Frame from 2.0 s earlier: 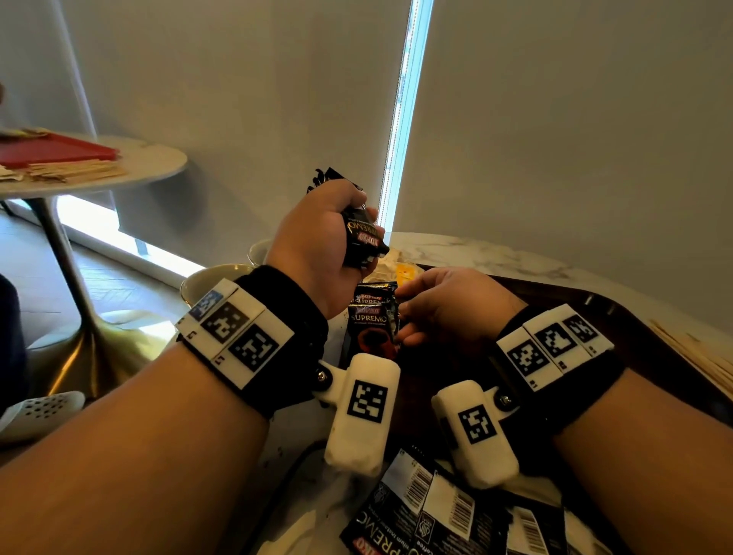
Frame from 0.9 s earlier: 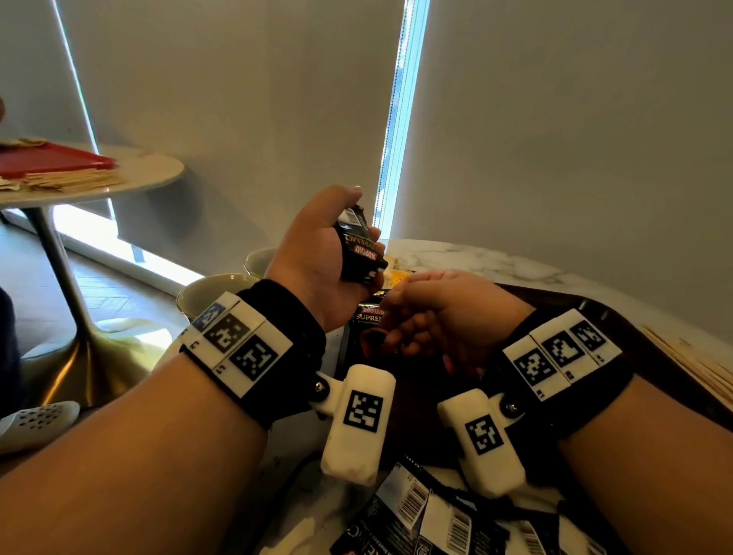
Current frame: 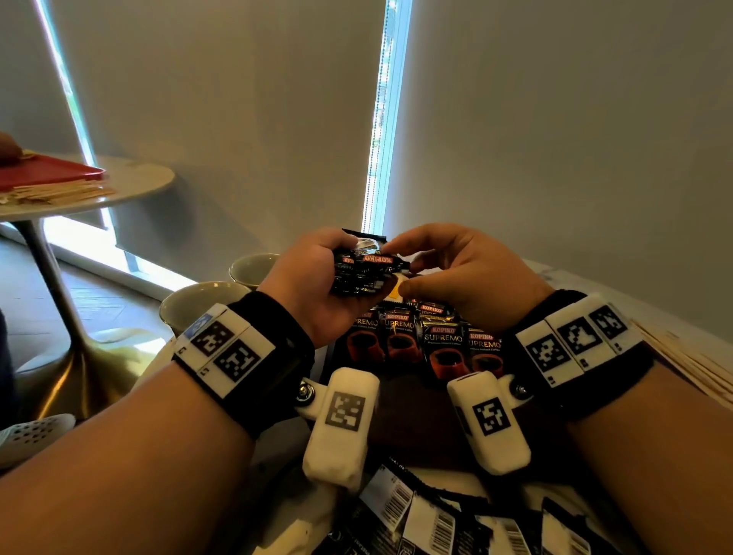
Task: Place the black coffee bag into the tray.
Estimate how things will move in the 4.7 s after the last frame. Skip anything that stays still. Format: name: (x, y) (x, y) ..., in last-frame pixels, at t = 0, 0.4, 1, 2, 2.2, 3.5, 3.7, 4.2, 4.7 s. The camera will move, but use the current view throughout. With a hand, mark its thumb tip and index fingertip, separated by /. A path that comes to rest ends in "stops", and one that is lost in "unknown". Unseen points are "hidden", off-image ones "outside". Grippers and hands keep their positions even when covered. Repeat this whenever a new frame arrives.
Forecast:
stack of black coffee sachets: (364, 270) (367, 276) (368, 283) (364, 301) (368, 306) (361, 287) (367, 278) (363, 271) (342, 278)
black coffee sachet: hidden hidden (392, 252) (406, 335) (405, 336) (400, 340) (399, 349) stops
left hand: (361, 242)/(377, 246) (366, 249)/(382, 254) (370, 253)/(390, 256) (385, 283)/(394, 273) (390, 293)/(398, 284) (371, 242)/(385, 264) (359, 245)/(382, 245) (361, 243)/(381, 247) (356, 234)/(359, 246)
right hand: (397, 289)/(384, 253) (387, 271)/(383, 252) (412, 240)/(406, 249) (414, 308)/(412, 307) (417, 311)/(412, 308) (410, 297)/(404, 301) (406, 289)/(401, 269) (398, 271)/(393, 260) (431, 238)/(430, 235)

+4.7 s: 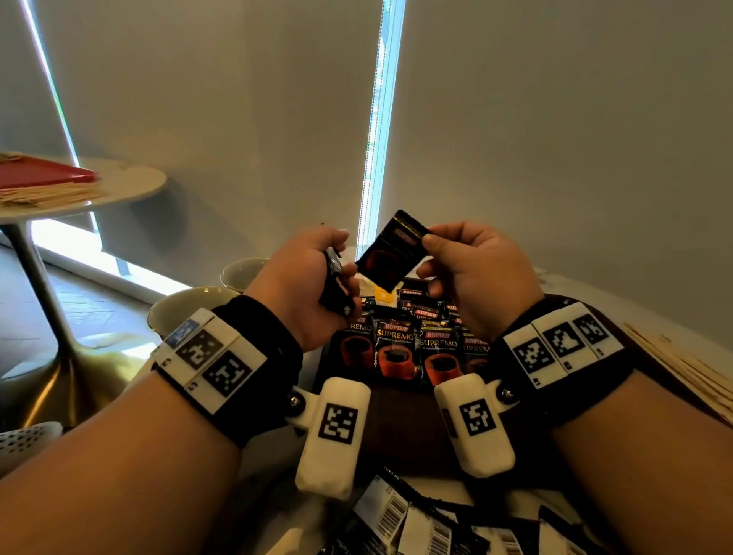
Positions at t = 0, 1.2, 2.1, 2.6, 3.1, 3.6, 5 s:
stack of black coffee sachets: (336, 283) (328, 279) (346, 310) (346, 304) (334, 285) (332, 293) (338, 302)
black coffee sachet: (393, 251) (361, 340) (363, 350) (360, 352) (354, 360) (348, 356) hidden
left hand: (350, 238)/(353, 250) (342, 240)/(340, 245) (368, 276)/(372, 285) (365, 270)/(372, 279) (351, 247)/(355, 257) (348, 252)/(353, 265) (355, 266)/(358, 278)
right hand: (426, 242)/(424, 239) (385, 315)/(373, 300) (392, 303)/(380, 293) (398, 293)/(388, 288) (393, 296)/(386, 295) (365, 346)/(359, 355) (374, 347)/(367, 368)

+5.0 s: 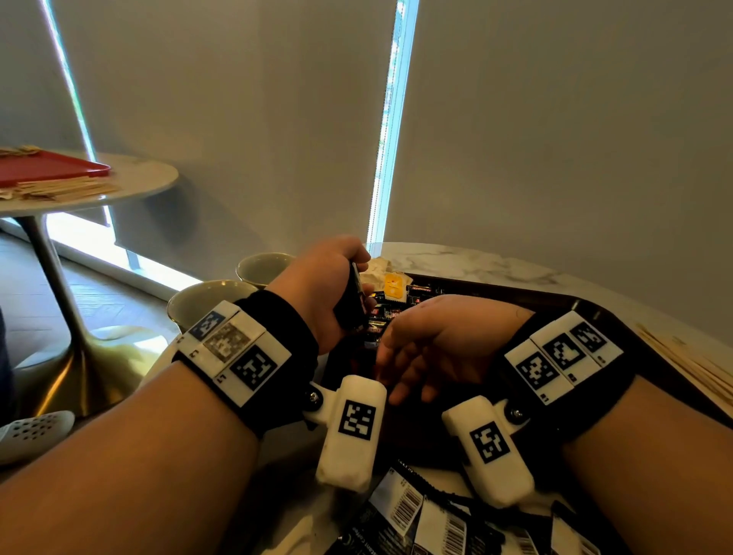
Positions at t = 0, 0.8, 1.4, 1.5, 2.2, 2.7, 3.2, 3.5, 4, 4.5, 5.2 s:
stack of black coffee sachets: (352, 298) (356, 294) (359, 306) (358, 304) (358, 305) (362, 312) (361, 309) (356, 292) (338, 248) (345, 251) (348, 264)
left hand: (369, 263)/(371, 274) (374, 257)/(380, 268) (376, 269)/(380, 281) (374, 269)/(377, 278) (377, 269)/(381, 278) (383, 276)/(386, 287) (375, 273)/(382, 282) (369, 255)/(376, 260) (336, 205)/(356, 208) (342, 211)/(358, 213) (352, 223)/(363, 227)
right hand: (388, 342)/(380, 363) (386, 342)/(375, 351) (390, 341)/(377, 350) (390, 343)/(377, 351) (398, 330)/(383, 338) (414, 299)/(407, 304) (426, 294)/(424, 302) (445, 292)/(436, 301) (408, 379)/(421, 297) (433, 367)/(412, 305) (378, 384)/(374, 308)

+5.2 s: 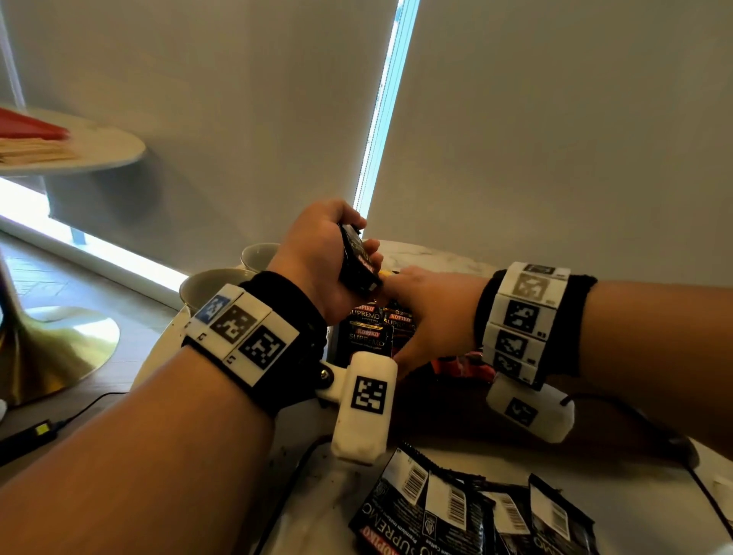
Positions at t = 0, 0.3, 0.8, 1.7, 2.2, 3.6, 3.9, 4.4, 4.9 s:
stack of black coffee sachets: (357, 261) (357, 262) (358, 263) (374, 264) (379, 285) (358, 262) (375, 263) (383, 270) (366, 289)
black coffee sachet: hidden hidden hidden hidden (409, 263) (446, 350) stops
left hand: (365, 223)/(373, 227) (362, 223)/(373, 227) (363, 224)/(373, 228) (367, 242)/(387, 231) (385, 254)/(396, 263) (357, 224)/(373, 233) (364, 241)/(385, 232) (377, 250)/(386, 255) (382, 241)/(390, 260)
right hand: (381, 375)/(373, 303) (376, 384)/(368, 317) (366, 360)/(369, 300) (405, 312)/(402, 221) (425, 272)/(411, 263) (413, 305)/(414, 309) (403, 295)/(404, 251) (408, 296)/(398, 261) (424, 255)/(416, 264)

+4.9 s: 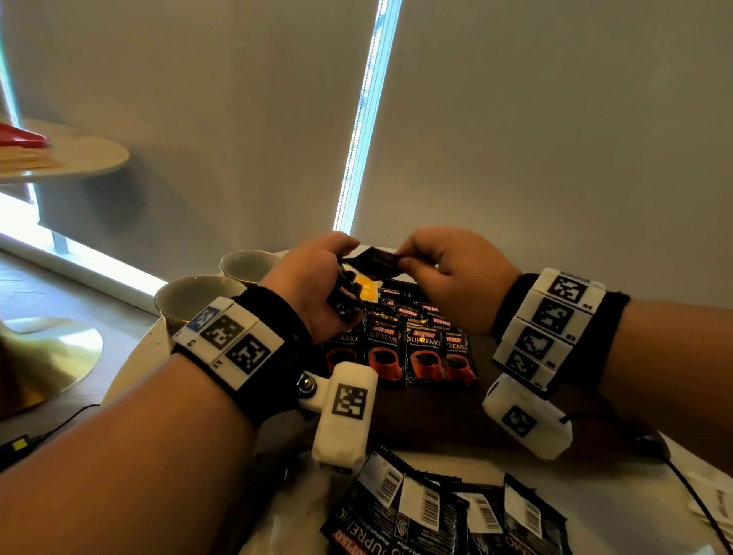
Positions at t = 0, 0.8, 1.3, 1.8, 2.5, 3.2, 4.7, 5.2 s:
stack of black coffee sachets: (345, 294) (333, 289) (320, 247) (322, 255) (324, 258) (347, 270) (325, 272) (325, 274)
black coffee sachet: (373, 263) (403, 280) (368, 365) (354, 369) stops
black coffee sachet: hidden hidden hidden hidden hidden hidden (402, 322) (392, 361)
left hand: (360, 247)/(369, 265) (348, 259)/(370, 236) (326, 223)/(360, 207) (327, 231)/(362, 217) (332, 227)/(360, 224) (343, 256)/(364, 235) (327, 240)/(349, 244) (329, 244)/(351, 247)
right hand: (400, 260)/(393, 269) (423, 252)/(416, 257) (373, 320)/(374, 323) (354, 323)/(361, 318) (354, 319)/(361, 316) (371, 296)/(373, 253) (419, 298)/(416, 300) (405, 327)/(401, 328)

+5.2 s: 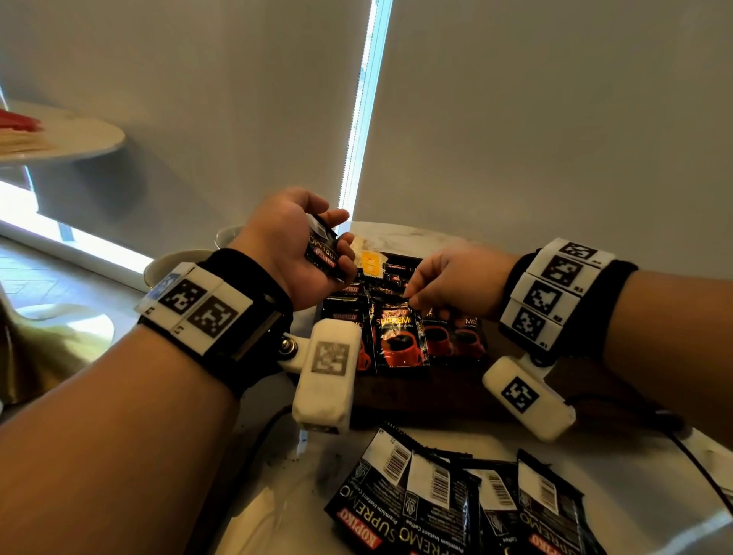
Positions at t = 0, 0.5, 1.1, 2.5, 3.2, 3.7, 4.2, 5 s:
black coffee sachet: hidden hidden hidden (397, 250) (365, 350) (367, 356) stops
left hand: (329, 215)/(352, 218) (333, 221)/(356, 225) (336, 227)/(369, 225) (329, 209)/(332, 224) (312, 192)/(315, 204) (316, 198)/(321, 212) (318, 203)/(323, 214) (326, 210)/(329, 222)
right hand: (411, 302)/(408, 303) (404, 304)/(404, 302) (399, 305)/(403, 300) (425, 235)/(420, 232) (382, 318)/(375, 310) (372, 319)/(367, 310) (427, 298)/(427, 298) (414, 330)/(410, 331)

